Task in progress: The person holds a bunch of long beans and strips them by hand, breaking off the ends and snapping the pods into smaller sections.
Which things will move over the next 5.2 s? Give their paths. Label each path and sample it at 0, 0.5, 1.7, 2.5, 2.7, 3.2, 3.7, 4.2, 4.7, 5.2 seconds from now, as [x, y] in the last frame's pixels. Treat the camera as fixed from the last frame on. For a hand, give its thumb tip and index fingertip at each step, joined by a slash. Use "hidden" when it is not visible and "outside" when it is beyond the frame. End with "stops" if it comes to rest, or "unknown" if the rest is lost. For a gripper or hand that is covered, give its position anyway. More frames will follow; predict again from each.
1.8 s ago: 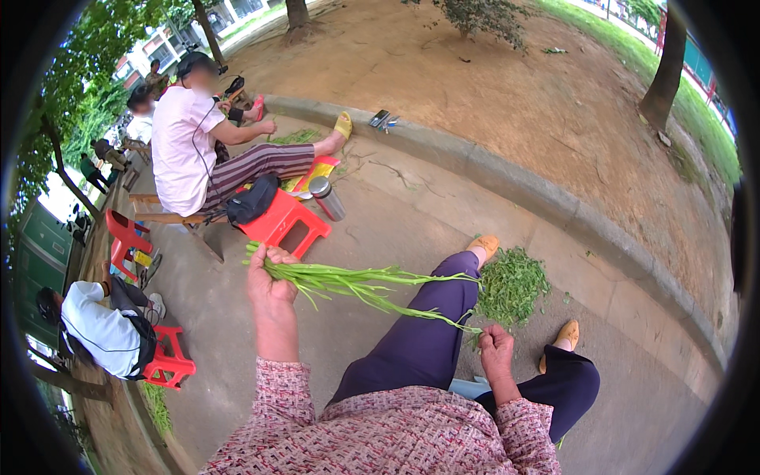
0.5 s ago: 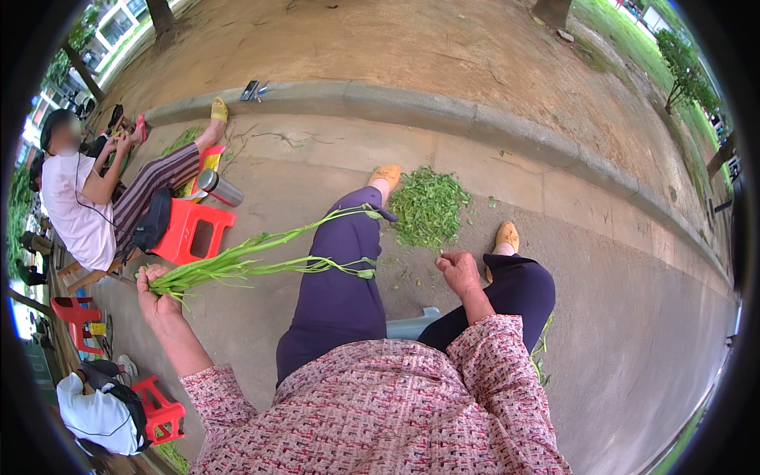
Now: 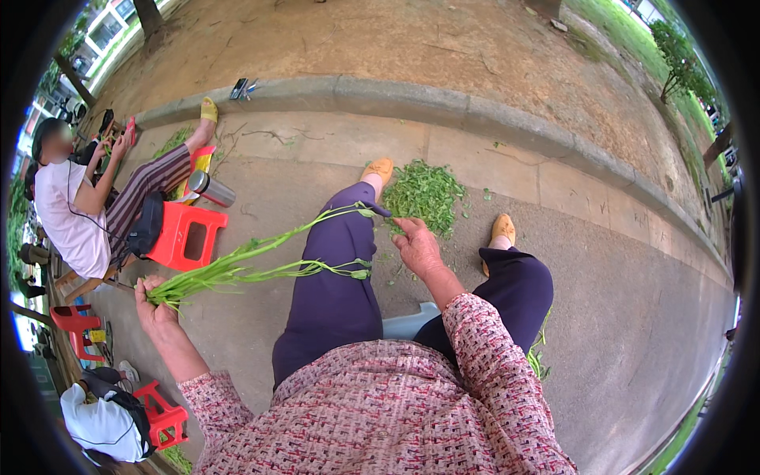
large bunch of green stalks: [223, 271] [223, 277] [220, 289] [220, 281] [220, 278] [219, 276] [222, 272] [221, 271] [221, 276] [221, 281]
left hand: [138, 277]/[143, 286] [140, 276]/[145, 288] [131, 274]/[138, 268] [138, 271]/[143, 274] [138, 271]/[143, 281] [137, 269]/[142, 281] stops
right hand: [396, 239]/[397, 222] [390, 222]/[389, 225] [440, 223]/[446, 213] [387, 278]/[385, 271] [379, 279]/[376, 270] [372, 282]/[373, 275] [382, 294]/[380, 296] [401, 284]/[396, 284] [374, 278]/[372, 269] [384, 282]/[384, 282]

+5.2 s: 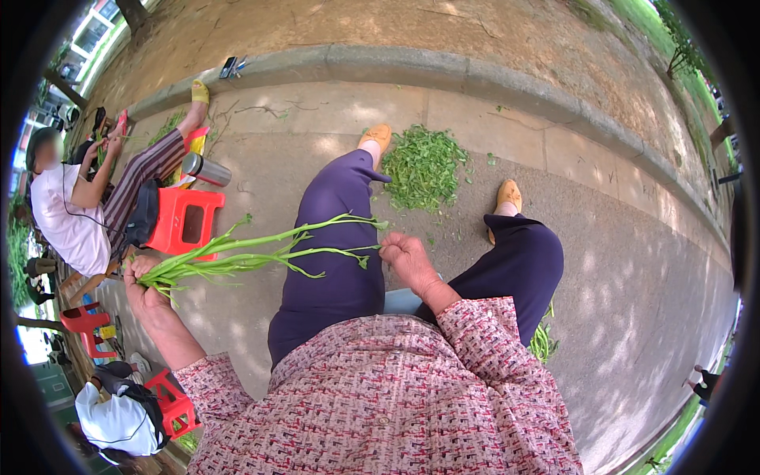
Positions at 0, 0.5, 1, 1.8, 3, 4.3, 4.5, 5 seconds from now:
left hand: [126, 256]/[132, 269] [125, 252]/[130, 265] [142, 250]/[146, 263] [138, 259]/[142, 270] [136, 255]/[141, 266] [132, 251]/[137, 262] stops
right hand: [383, 251]/[383, 251] [396, 246]/[396, 250] [430, 232]/[428, 235] [429, 219]/[428, 214] [369, 270]/[369, 266] [376, 268]/[371, 266] [379, 270]/[379, 272] [415, 239]/[408, 236]

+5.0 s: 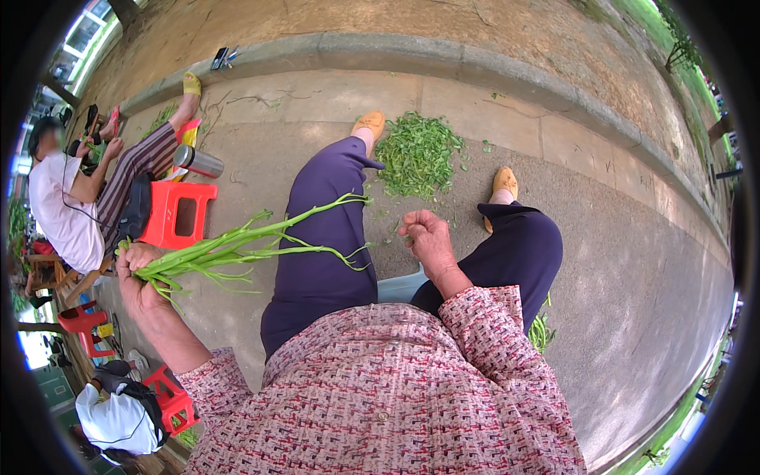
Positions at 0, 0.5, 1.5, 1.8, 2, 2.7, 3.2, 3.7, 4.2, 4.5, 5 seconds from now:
left hand: [121, 245]/[125, 257] [121, 245]/[126, 258] [121, 249]/[126, 260] [123, 249]/[128, 262] [125, 248]/[130, 260] [137, 253]/[142, 259] [135, 250]/[141, 255] [140, 242]/[146, 249] [135, 246]/[140, 257] stops
right hand: [411, 226]/[403, 223] [372, 250]/[370, 246] [387, 212]/[384, 207] [378, 214]/[376, 208] [378, 215]/[376, 210] [402, 215]/[402, 213] [426, 208]/[422, 212] [428, 222]/[420, 225] [441, 205]/[433, 202] [430, 199]/[426, 198] [376, 224]/[368, 211]

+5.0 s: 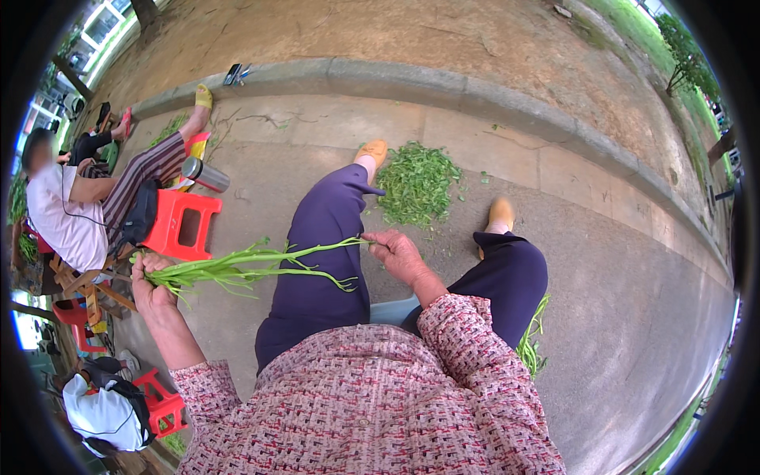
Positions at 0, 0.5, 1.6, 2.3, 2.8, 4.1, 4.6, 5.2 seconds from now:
large bunch of green stalks: [216, 270] [219, 273] [193, 274] [250, 228] [330, 235] [355, 273] [358, 283] [362, 260]
left hand: [138, 252]/[142, 263] [143, 250]/[147, 262] [112, 256]/[118, 251] [193, 176]/[205, 165] [348, 233]/[344, 223] [392, 296]/[390, 275] [394, 298]/[383, 290] [353, 206]/[349, 212]
right hand: [371, 250]/[365, 238] [388, 247]/[382, 253] [434, 188]/[446, 170] [362, 211]/[377, 146] [338, 281]/[344, 247] [301, 303]/[296, 196] [520, 219]/[497, 174] [531, 337]/[529, 337]

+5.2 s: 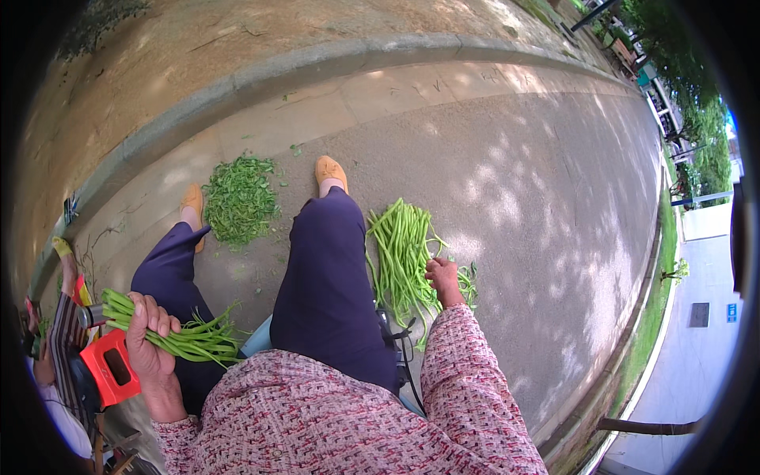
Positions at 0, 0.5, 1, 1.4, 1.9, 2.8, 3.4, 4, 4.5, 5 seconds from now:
large bunch of green stalks: [176, 335] [192, 309] [204, 289] [202, 287] [205, 288] stops
small bunch of green stalks: hidden hidden hidden hidden hidden [435, 259] [427, 253] [436, 253] [440, 260] [457, 255]
left hand: [139, 302]/[142, 308] [171, 271]/[169, 276] [190, 257]/[184, 262] [197, 259]/[188, 263] [194, 260]/[187, 262] [192, 263]/[186, 266] [199, 260]/[190, 260] [201, 262]/[193, 262] [196, 264]/[193, 262] [192, 260]/[187, 261]
right hand: [427, 260]/[428, 260] [399, 263]/[406, 263] [414, 238]/[429, 235] [360, 246]/[369, 230] [410, 248]/[415, 245] [428, 258]/[431, 258] [411, 251]/[422, 250] [426, 247]/[423, 249] [434, 255]/[434, 254] [457, 250]/[455, 250]

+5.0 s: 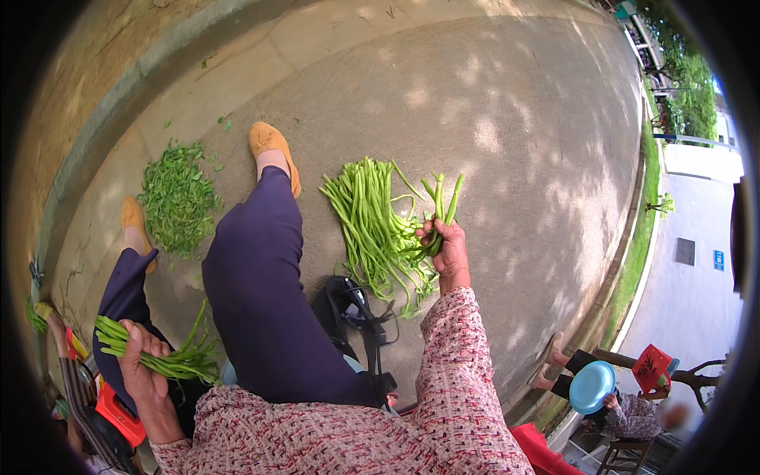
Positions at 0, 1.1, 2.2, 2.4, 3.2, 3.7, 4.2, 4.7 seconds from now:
large bunch of green stalks: [160, 356] [224, 369] [120, 340] [134, 352] [164, 369] [153, 403] [156, 408] [158, 409]
small bunch of green stalks: [437, 226] [251, 360] [342, 263] [319, 272] [204, 376] [199, 382] [181, 391] [183, 387]
left hand: [135, 328]/[132, 326] [235, 348]/[253, 335] [88, 312]/[83, 292] [124, 332]/[112, 309] [152, 360]/[143, 329] [157, 399]/[147, 367] [162, 399]/[152, 383] [164, 400]/[157, 390]
right hand: [437, 220]/[434, 219] [282, 414]/[264, 369] [312, 272]/[299, 250] [291, 294]/[276, 261] [215, 400]/[185, 382] [219, 409]/[208, 393] [201, 413]/[185, 395] [196, 408]/[186, 392]

